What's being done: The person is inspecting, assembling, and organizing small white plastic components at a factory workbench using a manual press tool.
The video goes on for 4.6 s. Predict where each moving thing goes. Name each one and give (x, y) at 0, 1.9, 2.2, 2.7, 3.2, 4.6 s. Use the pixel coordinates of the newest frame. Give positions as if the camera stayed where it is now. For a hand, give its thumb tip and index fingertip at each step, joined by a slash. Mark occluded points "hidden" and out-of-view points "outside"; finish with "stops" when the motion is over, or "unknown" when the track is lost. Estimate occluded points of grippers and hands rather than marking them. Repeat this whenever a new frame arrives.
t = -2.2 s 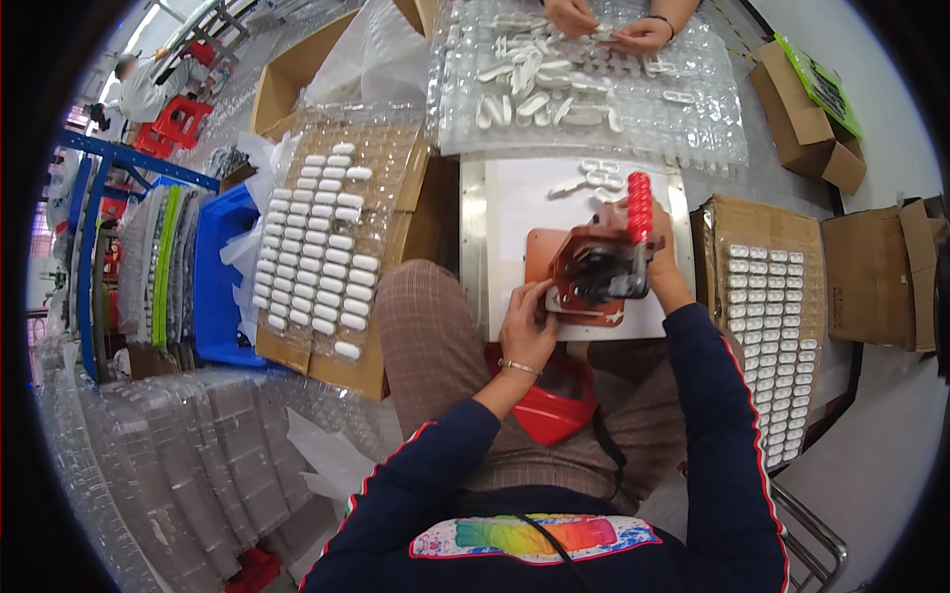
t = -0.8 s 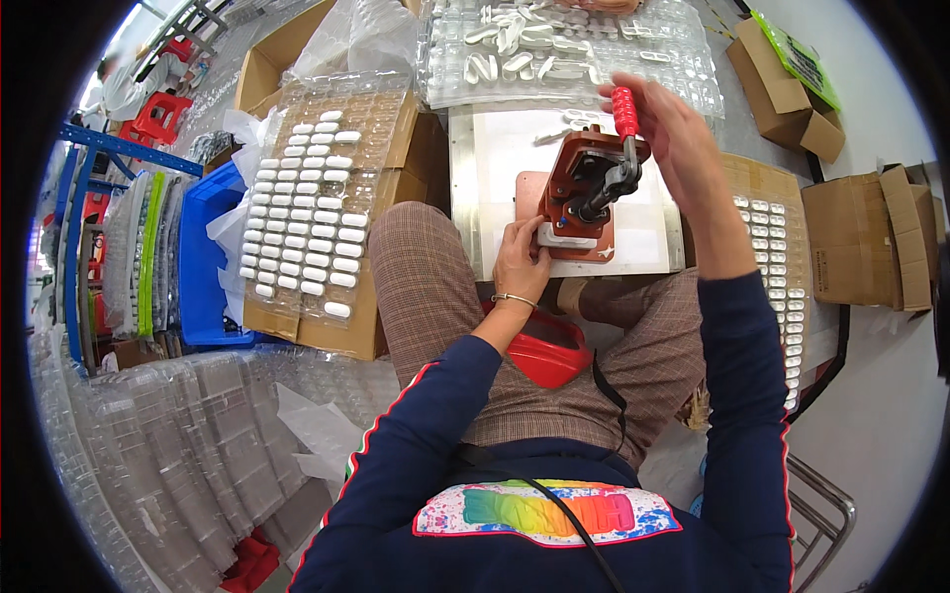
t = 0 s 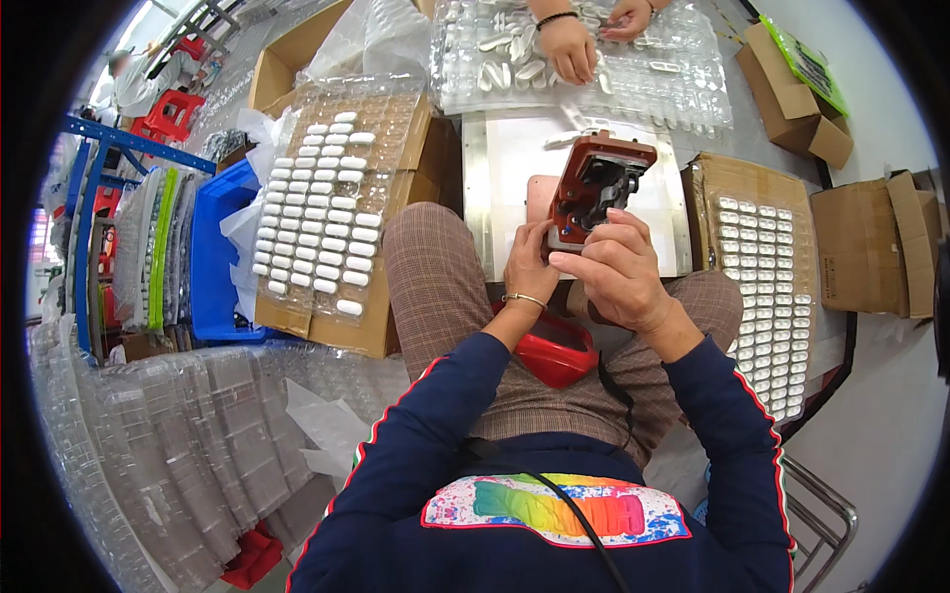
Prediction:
press lever with red grip: (612, 255) (634, 120) stops
left hand: (556, 251)/(550, 220) (534, 250)/(527, 231) (526, 255)/(521, 237) (518, 260)/(514, 244) (539, 259)/(536, 246) (547, 251)/(545, 222)
right hand: (587, 270)/(561, 257) (779, 282)/(778, 279) (794, 299)/(793, 296) (790, 290)/(789, 293) (794, 274)/(797, 270) (641, 243)/(644, 236)

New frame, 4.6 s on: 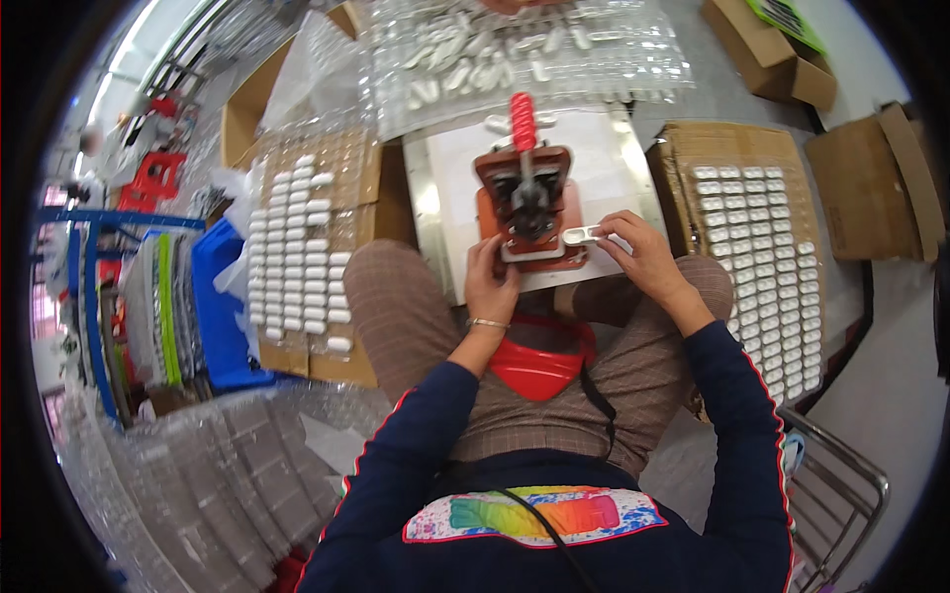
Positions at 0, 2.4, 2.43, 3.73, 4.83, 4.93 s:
white oval plastic component: (580, 234) (542, 252) (542, 252) (778, 245) (794, 241) (800, 239)
left hand: (508, 266)/(500, 237) (516, 264)/(509, 235) (516, 265)/(509, 234) (497, 269)/(486, 245) (495, 284)/(486, 271) (502, 277)/(494, 265)
right hand: (602, 242)/(604, 233) (492, 58)/(465, 48) (494, 44)/(472, 37) (775, 253)/(773, 251) (790, 247)/(792, 246) (797, 238)/(800, 237)

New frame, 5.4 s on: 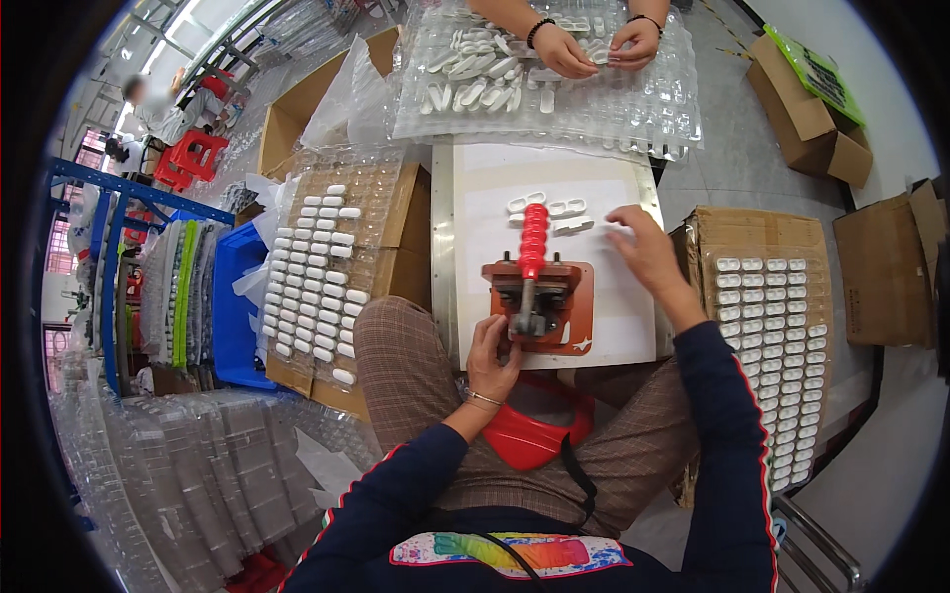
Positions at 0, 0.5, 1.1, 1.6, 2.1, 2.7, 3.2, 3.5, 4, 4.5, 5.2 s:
press lever with red grip: (533, 240) (533, 240) (533, 240) (533, 240) (533, 240) (533, 240) (533, 240) (550, 248) (545, 371) (559, 253) (542, 240)
white oval plastic component: (612, 228) (630, 240) (641, 265) (604, 320) (549, 329) stops
left hand: (513, 345)/(506, 320) (521, 343)/(517, 312) stops
right hand: (613, 236)/(614, 221) (642, 233)/(639, 227) (633, 284)/(655, 267) (613, 334)/(617, 312) (559, 335)/(567, 316) (569, 334)/(574, 316) (607, 228)/(601, 213) (514, 164)/(489, 161) (503, 390)/(471, 380) (510, 155)/(481, 153) (562, 336)/(574, 328)

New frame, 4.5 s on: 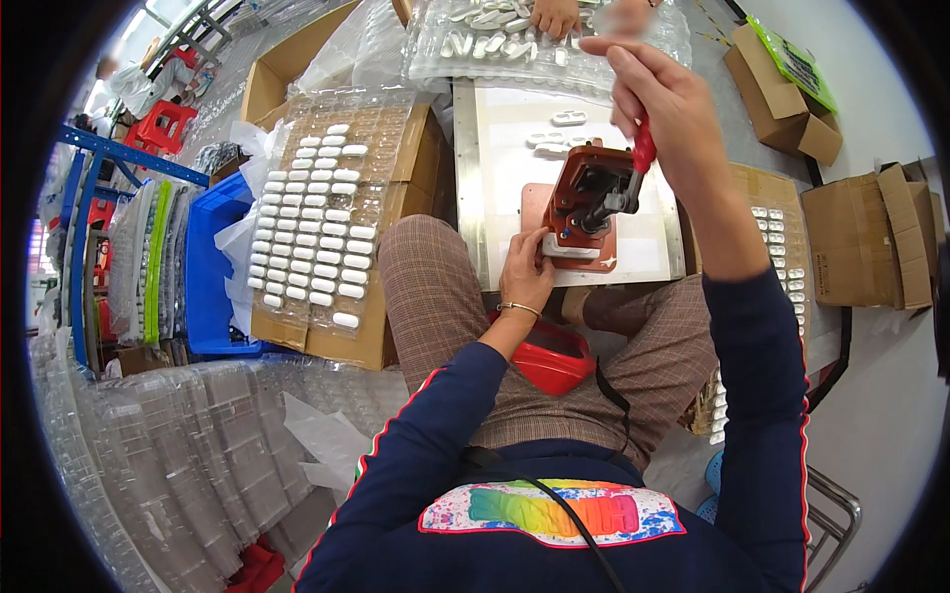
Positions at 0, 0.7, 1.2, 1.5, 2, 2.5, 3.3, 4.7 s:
white oval plastic component: (574, 251) (573, 251) (755, 249) (782, 275) (795, 265) (795, 263) hidden (794, 264)
left hand: (543, 261)/(544, 231) (545, 261)/(548, 230) (529, 263)/(525, 239) (515, 264)/(511, 247) (516, 272)/(507, 256) (518, 272)/(508, 253) (527, 273)/(526, 256) (546, 263)/(547, 230)
right hand: (617, 59)/(586, 56) (586, 257)/(596, 250) (754, 259)/(752, 259) (778, 285)/(778, 282) (787, 270)/(789, 268) (787, 279)/(791, 273) (789, 257)/(794, 248) (576, 259)/(579, 236)

